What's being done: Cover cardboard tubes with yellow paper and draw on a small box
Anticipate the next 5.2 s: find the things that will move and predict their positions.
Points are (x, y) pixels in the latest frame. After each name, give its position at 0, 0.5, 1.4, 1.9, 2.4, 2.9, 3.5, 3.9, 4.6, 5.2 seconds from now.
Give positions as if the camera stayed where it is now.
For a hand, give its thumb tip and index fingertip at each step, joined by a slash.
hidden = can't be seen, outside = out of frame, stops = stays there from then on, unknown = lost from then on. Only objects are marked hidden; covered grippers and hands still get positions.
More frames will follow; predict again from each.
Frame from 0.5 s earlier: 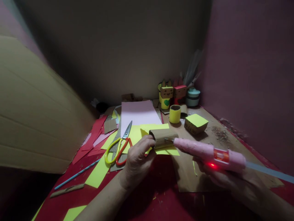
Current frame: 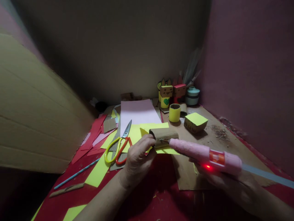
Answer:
pink hot glue gun: (208, 157) (216, 155) (218, 154) (220, 153) (221, 153) (223, 142) (224, 134) (235, 141) stops
yellow paper strip: (165, 150) (166, 150) (167, 149) (167, 149) (166, 149) (166, 146) (166, 147) (168, 150) (170, 154) (167, 142)
left hand: (153, 149)/(162, 147) (156, 149)/(161, 147) (155, 148)/(161, 146) (155, 149)/(161, 146) (153, 148)/(161, 145) (153, 146)/(159, 142) (155, 145)/(159, 139) (157, 148)/(161, 140) (159, 153)/(161, 146) (158, 144)/(157, 143)
right hand: (200, 171)/(181, 142) (209, 169)/(189, 142) (211, 166)/(194, 139) (213, 165)/(198, 143) (214, 165)/(198, 143) unknown

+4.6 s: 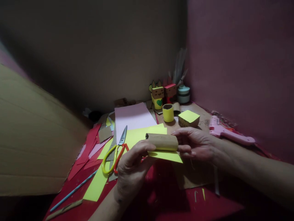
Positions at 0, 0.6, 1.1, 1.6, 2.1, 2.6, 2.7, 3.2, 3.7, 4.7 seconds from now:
brown cardboard tube: (162, 142) (159, 135) (159, 137) (158, 138) (157, 138) (157, 138) (157, 138) (157, 139) (157, 139) (160, 134)
yellow paper strip: (165, 156) (161, 144) stops
left hand: (154, 156)/(154, 149) (153, 147)/(152, 147) (152, 149)/(151, 148) (151, 150)/(149, 150) (152, 151)/(148, 150) (152, 150)/(148, 150) (152, 149)/(148, 150) (153, 148)/(147, 149) (153, 146)/(142, 141) (151, 142)/(147, 141)
right hand: (171, 135)/(173, 135) (170, 131)/(175, 141) (169, 132)/(173, 144) (167, 133)/(171, 144) (167, 133)/(175, 147) (167, 133)/(175, 148) (167, 133)/(175, 148) (167, 133)/(172, 146) (167, 136)/(164, 142) (166, 140)/(172, 144)

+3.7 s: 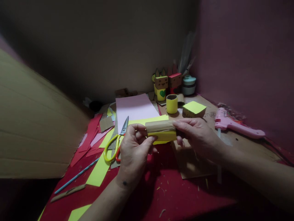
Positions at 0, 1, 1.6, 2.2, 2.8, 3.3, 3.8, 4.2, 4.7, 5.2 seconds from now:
brown cardboard tube: (160, 128) (164, 123) (153, 118) (153, 119) (152, 121) (156, 124) (156, 122) (153, 125) (160, 124) (155, 127)
yellow paper strip: (163, 137) (164, 135) (154, 133) (155, 130) (156, 129) (157, 127) (156, 125) (154, 127) (160, 127) (156, 130)
left hand: (156, 135)/(145, 130) (155, 130)/(150, 130) (146, 128)/(148, 131) (151, 128)/(153, 128) (149, 128)/(152, 132) unknown
right hand: (172, 125)/(168, 131) (170, 129)/(176, 134) (162, 137)/(157, 122) (161, 130)/(158, 120) (163, 136)/(160, 123) (164, 130)/(163, 125) (166, 128)/(164, 122) (163, 134)/(161, 130) (168, 130)/(164, 123) (165, 136)/(162, 131)

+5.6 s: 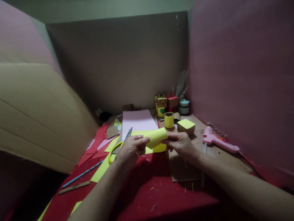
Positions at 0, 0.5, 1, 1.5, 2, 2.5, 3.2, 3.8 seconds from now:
yellow paper strip: (156, 138) (157, 137) (153, 138) (156, 145) stops
left hand: (151, 138)/(147, 143) (154, 140)/(154, 138) (150, 140)/(151, 140) (154, 141)/(149, 147) (153, 142)/(153, 143) (154, 142)/(148, 148) (151, 141)/(150, 144) (152, 141)/(151, 145)

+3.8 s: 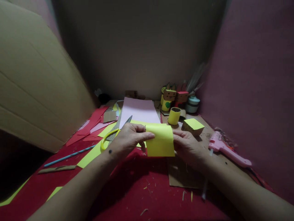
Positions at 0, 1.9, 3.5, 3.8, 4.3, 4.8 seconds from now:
brown cardboard tube: (159, 131) hidden (159, 139) (162, 141) hidden hidden
yellow paper strip: (160, 140) (170, 152) (156, 136) (158, 138) (159, 139) (165, 141)
left hand: (155, 136)/(153, 140) (153, 139)/(161, 140) (155, 135)/(153, 132) (154, 138)/(153, 133) (151, 138)/(154, 133) (155, 139)/(158, 132)
right hand: (166, 137)/(161, 130) (167, 139)/(164, 139) (177, 142)/(179, 135) (178, 141)/(177, 135) (178, 140)/(179, 133) (179, 139)/(181, 135)

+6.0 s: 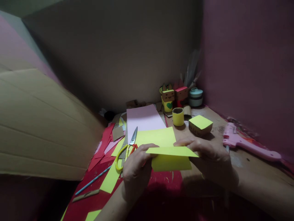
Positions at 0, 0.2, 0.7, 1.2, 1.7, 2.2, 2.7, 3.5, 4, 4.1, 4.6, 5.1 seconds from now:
yellow paper strip: (171, 158) (172, 159) (172, 159) (172, 158) (171, 158) (170, 154) (170, 152) (171, 155) (173, 153) (173, 153) (173, 150) (173, 149)
scissors with yellow and red handles: (129, 149) (129, 149) (129, 149) (129, 149) (129, 149) (129, 149) (129, 149) (129, 149) (130, 150) (130, 150) (122, 147) (123, 175)
left hand: (154, 156)/(161, 156) (153, 157)/(160, 156) (155, 159)/(159, 150) (155, 158)/(157, 152) (156, 159)/(160, 157) (156, 160)/(159, 157) (159, 161)/(159, 157) (159, 158)/(161, 155) (128, 156)/(124, 155) (130, 160)/(125, 158) (124, 160)/(123, 150) (115, 185)/(123, 166)
right hand: (186, 151)/(185, 157) (185, 151)/(184, 157) (185, 153)/(185, 157) (185, 150)/(183, 155) (183, 150)/(184, 149) (179, 152)/(184, 140) (176, 150)/(170, 140) (176, 152)/(169, 145) (177, 152)/(170, 144) (177, 153)/(170, 145) (177, 152)/(172, 145) (178, 149)/(173, 142)

